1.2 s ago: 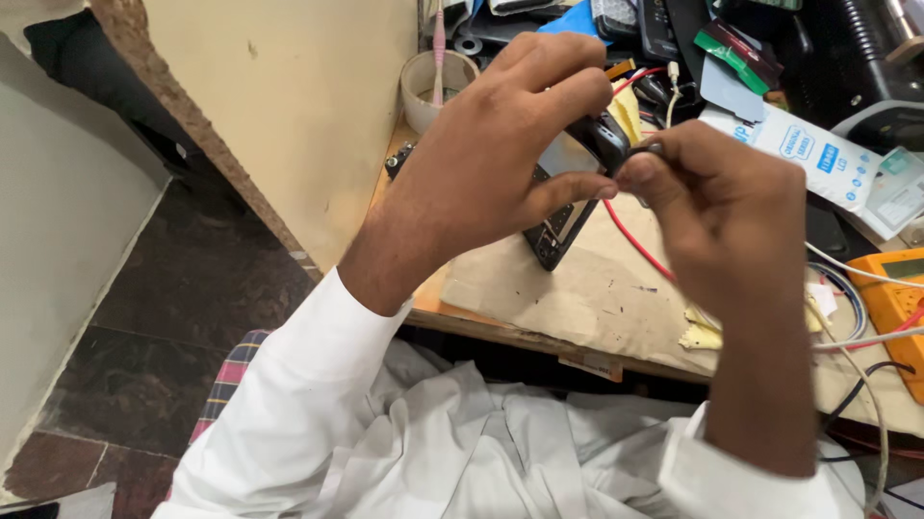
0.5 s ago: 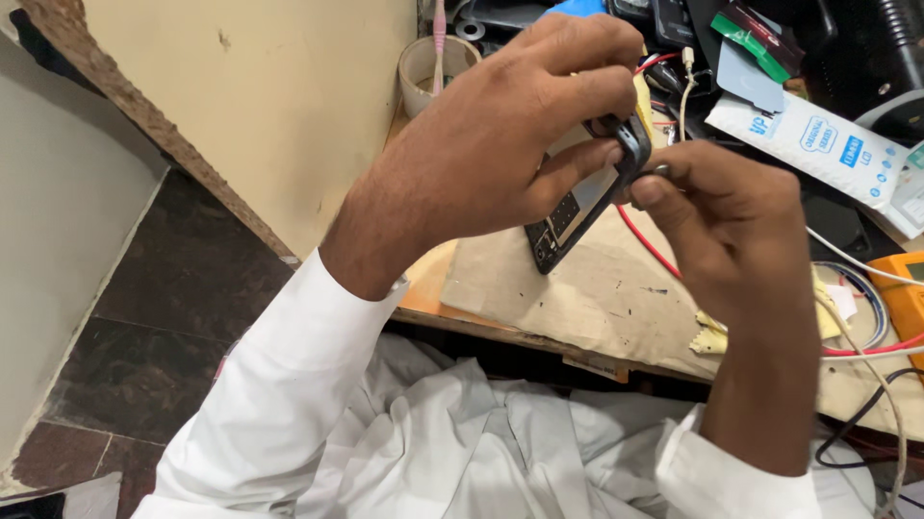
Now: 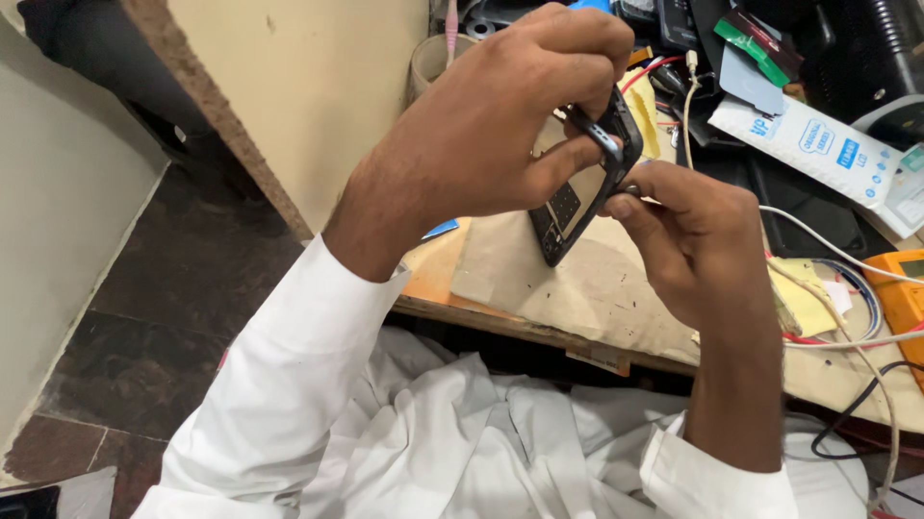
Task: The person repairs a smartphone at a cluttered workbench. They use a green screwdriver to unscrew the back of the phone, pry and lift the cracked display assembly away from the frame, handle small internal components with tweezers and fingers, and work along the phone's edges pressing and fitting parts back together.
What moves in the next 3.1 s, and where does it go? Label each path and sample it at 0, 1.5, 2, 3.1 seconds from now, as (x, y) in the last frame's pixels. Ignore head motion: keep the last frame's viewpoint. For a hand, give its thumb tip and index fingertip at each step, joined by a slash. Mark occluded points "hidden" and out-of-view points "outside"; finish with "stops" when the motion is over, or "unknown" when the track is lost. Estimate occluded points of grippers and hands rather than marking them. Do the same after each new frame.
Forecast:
black mobile phone: (586, 180) (567, 149) (563, 163) (551, 164)
small metal pry tool: (627, 189) (599, 207) (587, 207) (587, 192)
left hand: (586, 153)/(575, 122) (584, 166)/(580, 103) (605, 109)/(581, 50) (581, 118)/(529, 98)
right hand: (614, 202)/(620, 184) (588, 216)/(579, 212) (585, 210)/(583, 206) (579, 201)/(582, 197)

